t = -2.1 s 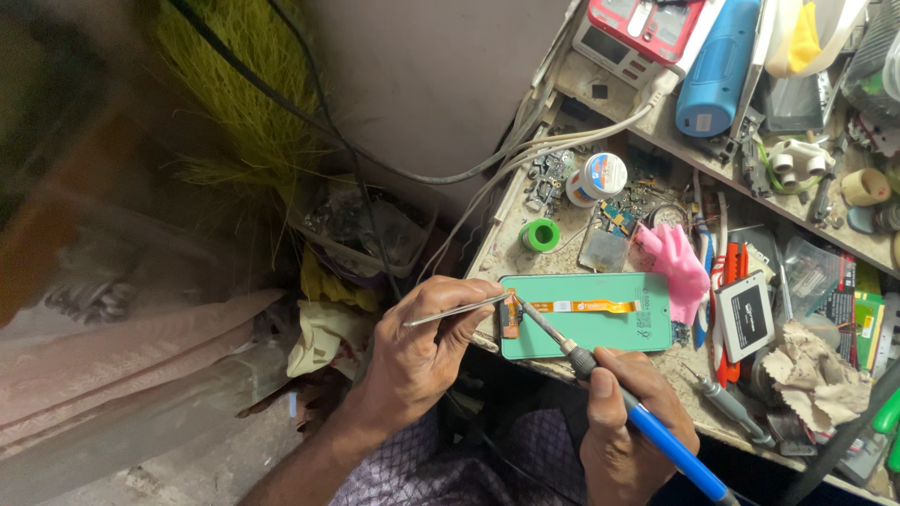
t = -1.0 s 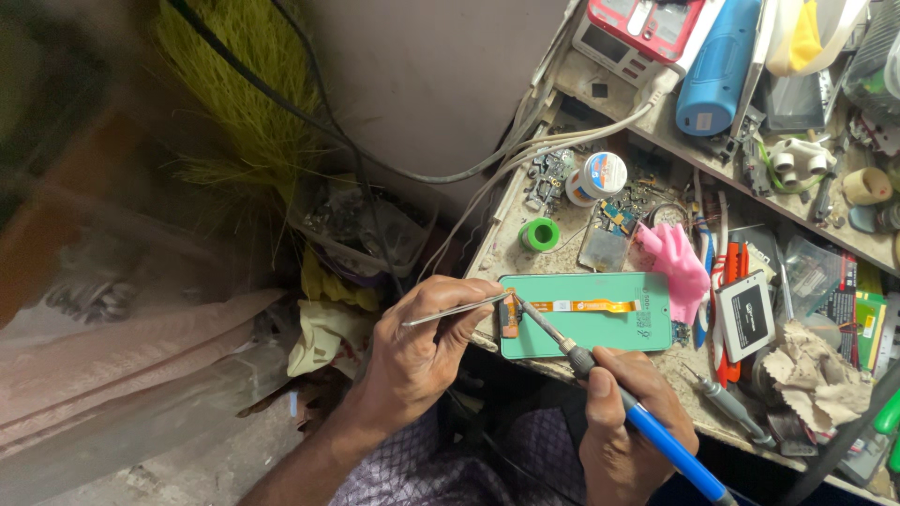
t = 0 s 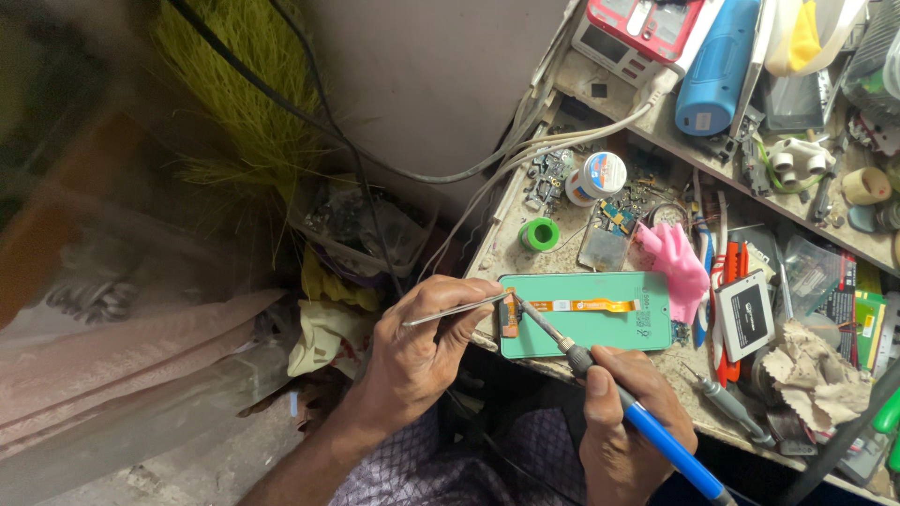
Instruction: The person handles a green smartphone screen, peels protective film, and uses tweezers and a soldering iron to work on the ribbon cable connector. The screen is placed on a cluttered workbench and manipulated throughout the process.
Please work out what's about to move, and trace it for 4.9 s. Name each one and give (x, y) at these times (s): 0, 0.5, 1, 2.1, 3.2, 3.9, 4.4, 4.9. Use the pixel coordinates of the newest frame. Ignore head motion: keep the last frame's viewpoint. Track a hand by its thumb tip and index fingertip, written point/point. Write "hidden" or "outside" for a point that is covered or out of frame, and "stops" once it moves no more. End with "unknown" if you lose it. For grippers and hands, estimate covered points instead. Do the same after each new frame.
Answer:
right hand: (593, 366)/(602, 350) (594, 366)/(601, 349) (594, 366)/(602, 350) (597, 370)/(606, 354) (575, 376)/(593, 357) (578, 374)/(596, 354) stops

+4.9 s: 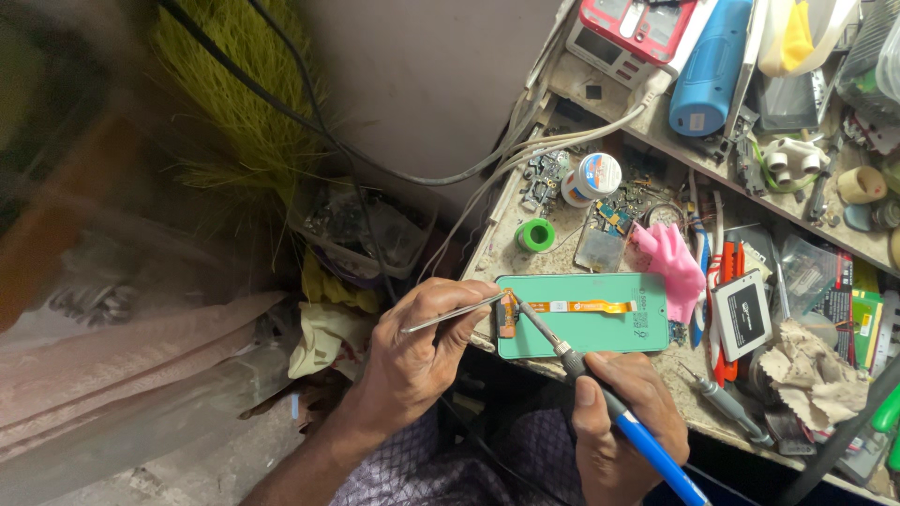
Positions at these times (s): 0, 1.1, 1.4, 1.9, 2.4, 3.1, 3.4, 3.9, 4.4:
metal tweezers: (454, 313) (453, 312) (451, 312) (435, 309) stops
blue-handled soldering iron: (617, 412) (613, 407) (625, 411) outside outside outside stops
right hand: (580, 377)/(596, 358) (577, 371)/(595, 352) (597, 383)/(610, 365) outside/(720, 505) outside/(691, 484) (764, 491)/(750, 490) (751, 485)/(742, 481) stops

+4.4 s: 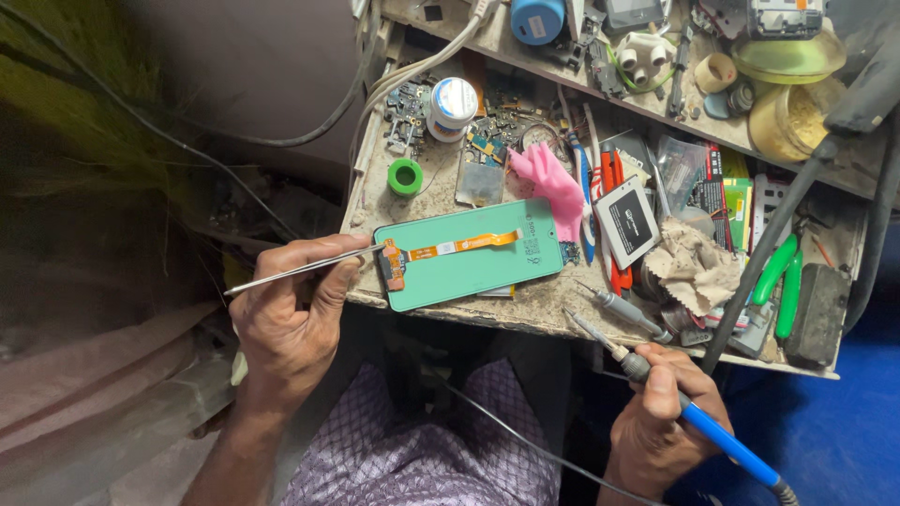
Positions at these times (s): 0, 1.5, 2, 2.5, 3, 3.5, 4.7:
metal tweezers: (305, 268) (329, 266) stops
blue-handled soldering iron: (682, 403) (536, 321) (534, 322) (530, 322) (521, 329) stops
left hand: (355, 267)/(335, 244) (371, 262)/(339, 232) stops
right hand: (660, 373)/(653, 372) (518, 294)/(526, 285) (513, 294)/(522, 284) (509, 295)/(519, 284) (497, 303)/(508, 293) stops

